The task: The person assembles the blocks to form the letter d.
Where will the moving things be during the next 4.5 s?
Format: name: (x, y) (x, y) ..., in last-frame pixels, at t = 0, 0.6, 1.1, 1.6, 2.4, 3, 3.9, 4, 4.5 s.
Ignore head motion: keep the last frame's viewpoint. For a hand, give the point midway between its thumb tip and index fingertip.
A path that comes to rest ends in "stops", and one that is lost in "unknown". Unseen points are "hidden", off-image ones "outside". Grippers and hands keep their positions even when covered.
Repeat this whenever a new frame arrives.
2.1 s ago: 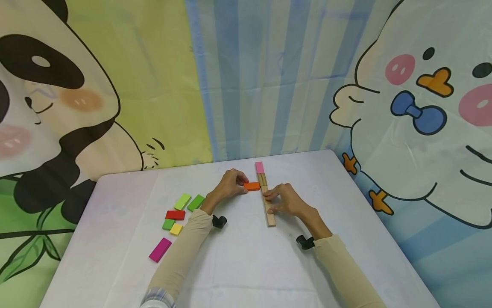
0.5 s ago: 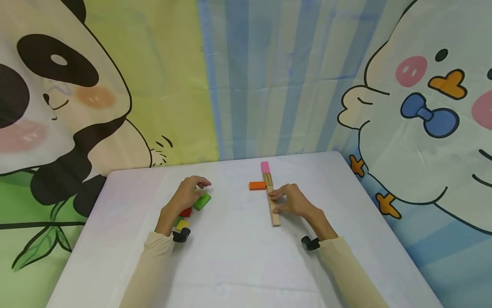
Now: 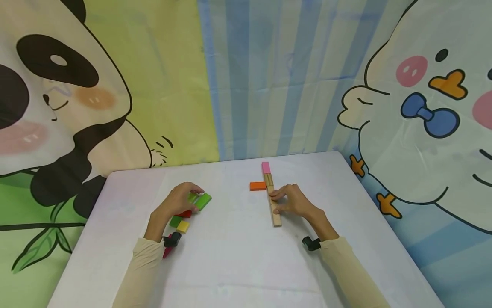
green rectangular block: (202, 202) (203, 201) (210, 200) (216, 198) (226, 196) (229, 196) (234, 195) stops
left hand: (199, 203) (201, 202) (208, 201) (214, 200) (223, 198) (227, 198) (232, 196) stops

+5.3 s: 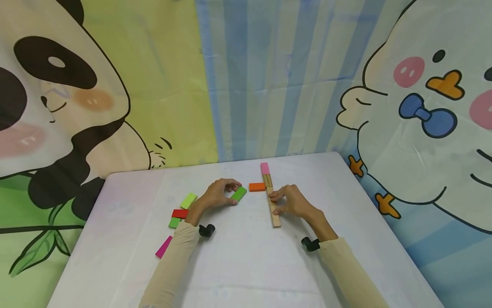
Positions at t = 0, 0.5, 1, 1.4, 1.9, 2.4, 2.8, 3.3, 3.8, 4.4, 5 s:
lime green rectangular block: (189, 201) (189, 201) (189, 201) (189, 201) (189, 201) (189, 201) (189, 201) (189, 201) (189, 201) (192, 199) (208, 198)
left hand: (238, 196) (239, 195) (239, 195) (240, 195) (240, 195) (240, 195) (232, 193) (193, 195) (182, 201) (188, 198) (203, 198)

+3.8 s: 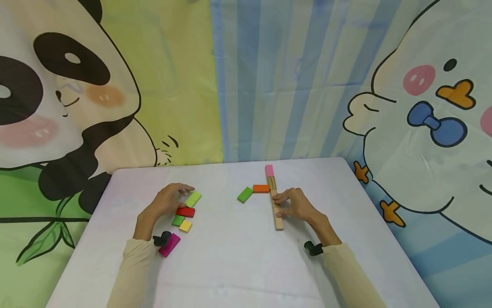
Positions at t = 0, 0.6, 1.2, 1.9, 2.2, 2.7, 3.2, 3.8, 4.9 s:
lime green rectangular block: (193, 199) (198, 197) (213, 197) (221, 203) (223, 206) (224, 209) (229, 211) (233, 213) (233, 214)
left hand: (186, 199) (192, 197) (207, 197) (215, 204) (217, 206) (220, 209) (224, 211) (228, 212) (229, 214)

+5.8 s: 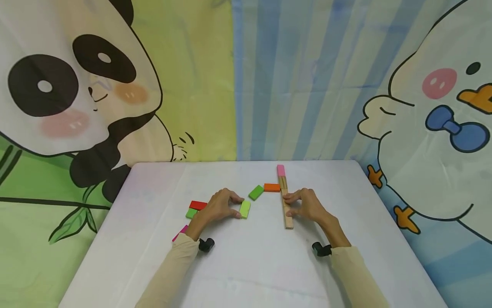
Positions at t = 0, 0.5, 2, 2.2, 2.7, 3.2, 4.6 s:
left hand: (240, 209) (242, 209) (243, 207) (244, 206) (244, 206) (244, 206) (228, 200)

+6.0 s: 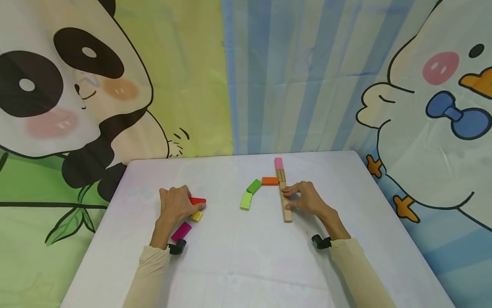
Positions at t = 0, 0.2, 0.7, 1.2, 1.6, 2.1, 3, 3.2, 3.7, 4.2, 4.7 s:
red rectangular block: (198, 201) (199, 200) (211, 199) (216, 202) (216, 202) (220, 209) (224, 216) (227, 218) (230, 220) (231, 219) (242, 222)
left hand: (193, 203) (195, 201) (210, 200) (214, 202) (214, 204) (218, 211) (222, 218) (225, 220) (229, 221) (229, 221) (240, 223)

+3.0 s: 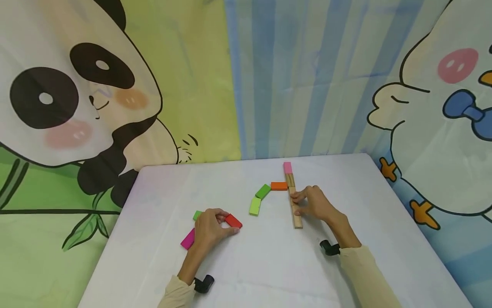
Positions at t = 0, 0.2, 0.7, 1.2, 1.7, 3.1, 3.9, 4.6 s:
red rectangular block: (233, 222) (236, 223) (239, 225) (240, 224) (251, 227) (256, 224) stops
left hand: (231, 223) (234, 225) (237, 227) (238, 226) (248, 228) (252, 226) stops

